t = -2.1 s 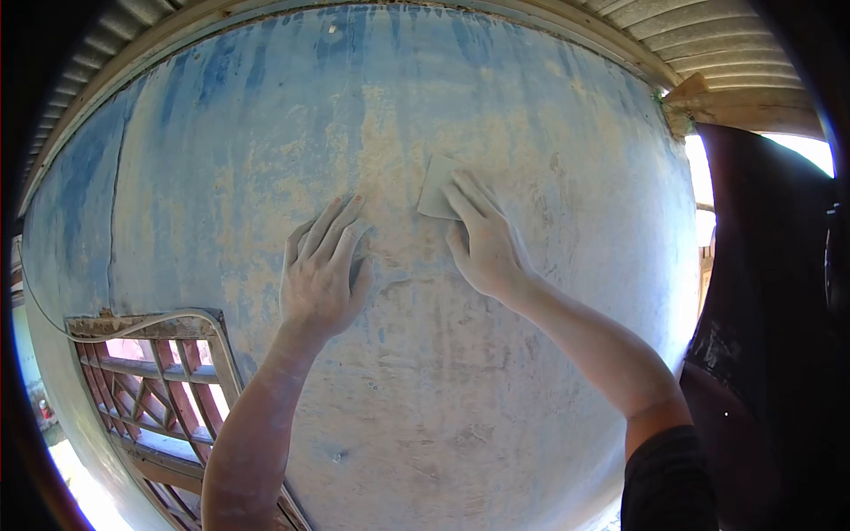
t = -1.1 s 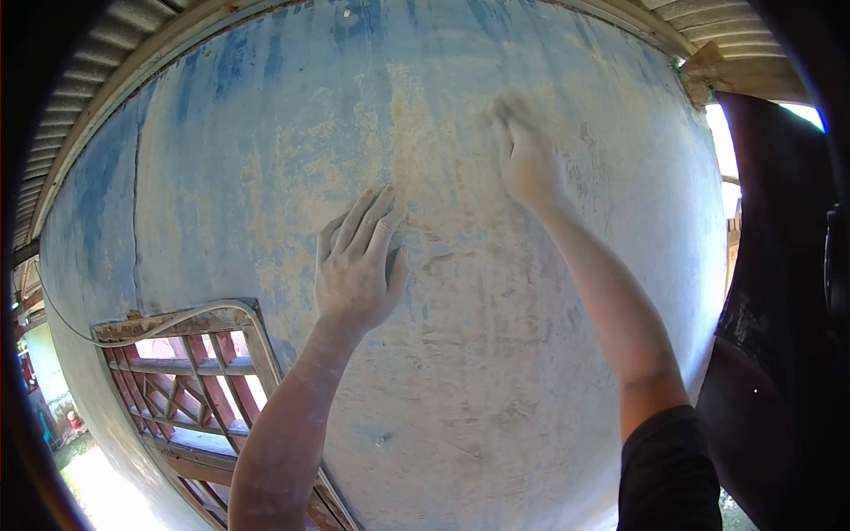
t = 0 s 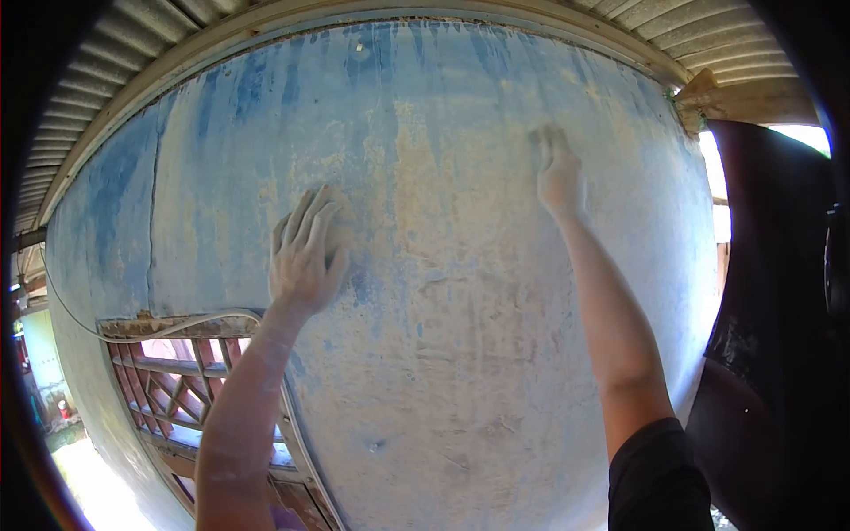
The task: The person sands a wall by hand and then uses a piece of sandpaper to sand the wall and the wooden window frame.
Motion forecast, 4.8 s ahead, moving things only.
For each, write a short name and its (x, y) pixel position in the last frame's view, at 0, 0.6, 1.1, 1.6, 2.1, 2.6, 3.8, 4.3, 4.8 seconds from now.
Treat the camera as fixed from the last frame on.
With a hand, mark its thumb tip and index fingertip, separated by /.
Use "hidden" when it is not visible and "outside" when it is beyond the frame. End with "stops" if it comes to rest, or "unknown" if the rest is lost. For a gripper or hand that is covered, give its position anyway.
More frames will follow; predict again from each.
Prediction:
gray sandpaper piece: (546, 138) (508, 118) (482, 205) (345, 172) (515, 162) (445, 169) (313, 231) (367, 210) (340, 155)
left hand: (336, 243)/(338, 201) (330, 248)/(333, 208) (333, 255)/(334, 217) (321, 252)/(316, 219) unknown
right hand: (550, 149)/(539, 130) (517, 132)/(499, 114) (489, 217)/(460, 210) (327, 192)/(327, 172) (499, 158)/(507, 148) (432, 179)/(422, 170) (322, 245)/(301, 223) (378, 241)/(405, 203) (385, 246)/(412, 208)

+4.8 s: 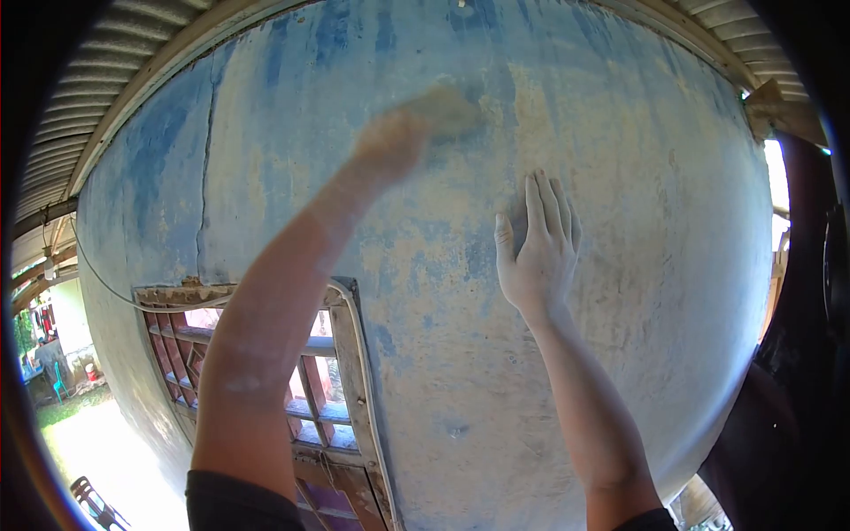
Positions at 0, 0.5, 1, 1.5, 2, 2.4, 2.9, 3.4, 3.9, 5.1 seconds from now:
gray sandpaper piece: (449, 112) (426, 96) (422, 87) (387, 109) (385, 151) (360, 167) (395, 191) (411, 207) (424, 250) (498, 430)
left hand: (408, 122)/(454, 106) (414, 131)/(436, 112) (421, 108)/(432, 96) (388, 123)/(400, 108) (385, 184)/(387, 161) (351, 195)/(365, 163) (396, 231)/(422, 198) (389, 238)/(413, 208) (405, 285)/(428, 251) (484, 440)/(508, 427)
right hand: (506, 215)/(536, 178) (509, 235)/(533, 192) (518, 240)/(542, 200) (520, 241)/(545, 201) (545, 278)/(564, 238) (557, 296)/(578, 256) unknown

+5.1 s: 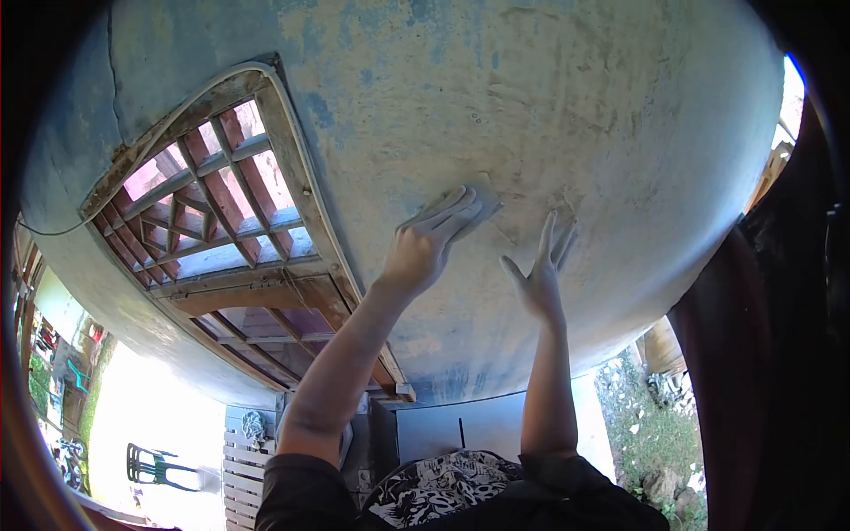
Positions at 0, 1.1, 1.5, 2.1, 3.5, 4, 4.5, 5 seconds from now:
gray sandpaper piece: (465, 208) (434, 310) (492, 233) (380, 183) (380, 218) (375, 216) (418, 116) (392, 19)
left hand: (449, 220)/(477, 204) (416, 298)/(415, 307) (303, 248)/(296, 231) (322, 226)/(288, 199) (321, 240)/(321, 211) stops
right hand: (500, 260)/(554, 214) (444, 306)/(437, 308) (476, 250)/(468, 240) (375, 202)/(362, 171) (387, 240)/(364, 226) (383, 235)/(359, 219) (407, 144)/(386, 118) (390, 47)/(356, 25)

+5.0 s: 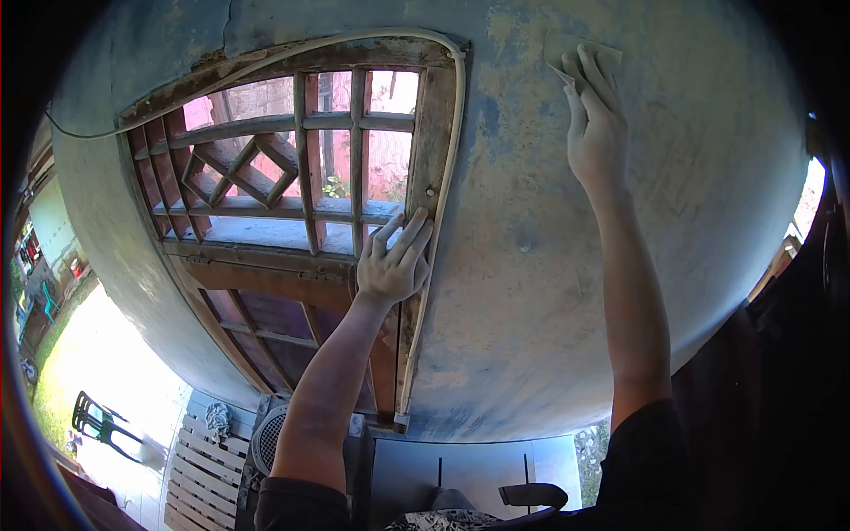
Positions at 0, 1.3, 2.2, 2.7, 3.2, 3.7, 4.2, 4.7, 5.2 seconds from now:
gray sandpaper piece: (586, 72) (552, 118) (608, 115) (643, 160) (652, 247) (625, 309) (612, 335) (601, 333) (572, 326)
left hand: (414, 249)/(428, 221) (413, 249)/(429, 223) (411, 251)/(427, 222) (412, 250)/(427, 221) (420, 250)/(430, 226) (508, 226)/(526, 196) (521, 252)/(526, 244) (530, 274)/(533, 263) (531, 281)/(533, 271)
right hand: (568, 92)/(558, 61) (514, 150)/(524, 135) (566, 121)/(585, 74) (614, 147)/(636, 119) (638, 232)/(661, 221) (620, 291)/(639, 291) (612, 323)/(625, 324) (587, 325)/(610, 316) (555, 324)/(579, 310)

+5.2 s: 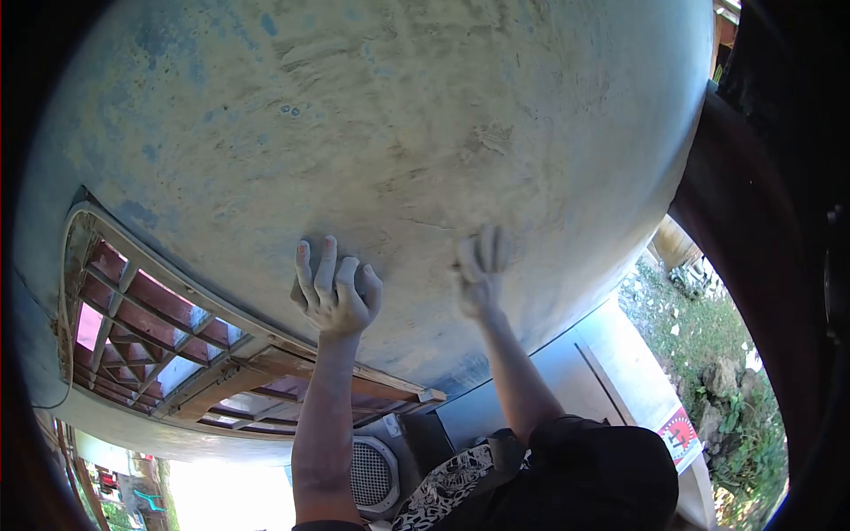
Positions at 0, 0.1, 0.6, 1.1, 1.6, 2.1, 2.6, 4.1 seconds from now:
gray sandpaper piece: (482, 254) (531, 244) (497, 241) (491, 254) (500, 232) (517, 244) (530, 229) (555, 247)
left hand: (362, 265)/(351, 257) (363, 265)/(352, 257) (370, 260)/(363, 240) (403, 253)/(422, 230) (420, 268)/(437, 237) (420, 263)/(438, 238) (421, 267)/(437, 243) (417, 230)/(430, 201)
right hand: (460, 263)/(479, 229) (511, 242)/(532, 214) (468, 250)/(480, 218) (456, 266)/(469, 235) (464, 237)/(491, 203) (491, 238)/(525, 217) (505, 222)/(536, 201) (540, 245)/(556, 221)

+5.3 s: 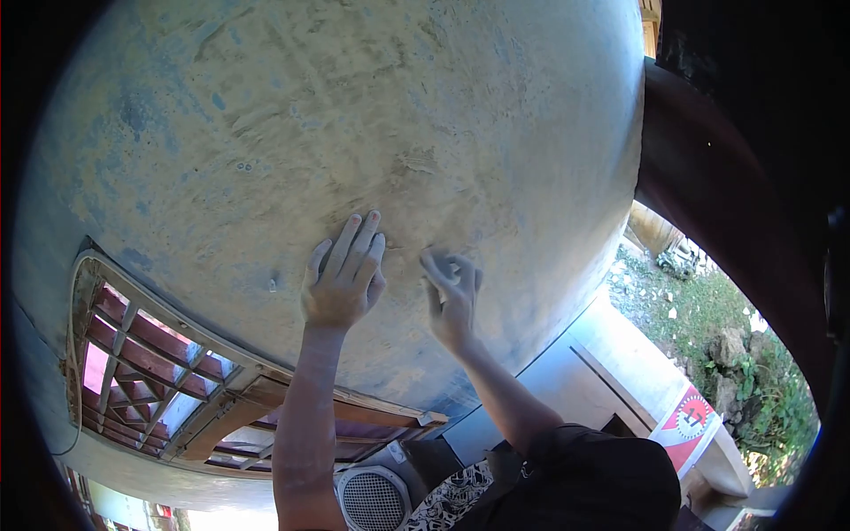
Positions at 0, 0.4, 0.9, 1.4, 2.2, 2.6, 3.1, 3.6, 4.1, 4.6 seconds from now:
gray sandpaper piece: (445, 269) (452, 255) (455, 254) (444, 249) (444, 249) (425, 262) (443, 255) (431, 259) (444, 246) (429, 267)
left hand: (369, 262)/(378, 239) (369, 262)/(377, 240) (368, 263)/(376, 243) (367, 263)/(376, 244) (366, 266)/(373, 249) (354, 241)/(371, 197) (362, 241)/(382, 196) (362, 240)/(381, 199) (361, 239)/(378, 202) (361, 237)/(375, 205)
right hand: (435, 277)/(434, 252) (442, 249)/(447, 231) (439, 253)/(449, 252) (435, 245)/(438, 259) (434, 238)/(436, 254) (416, 250)/(424, 264) (433, 239)/(435, 247) (427, 242)/(432, 258) (426, 243)/(431, 249) (419, 254)/(423, 258)

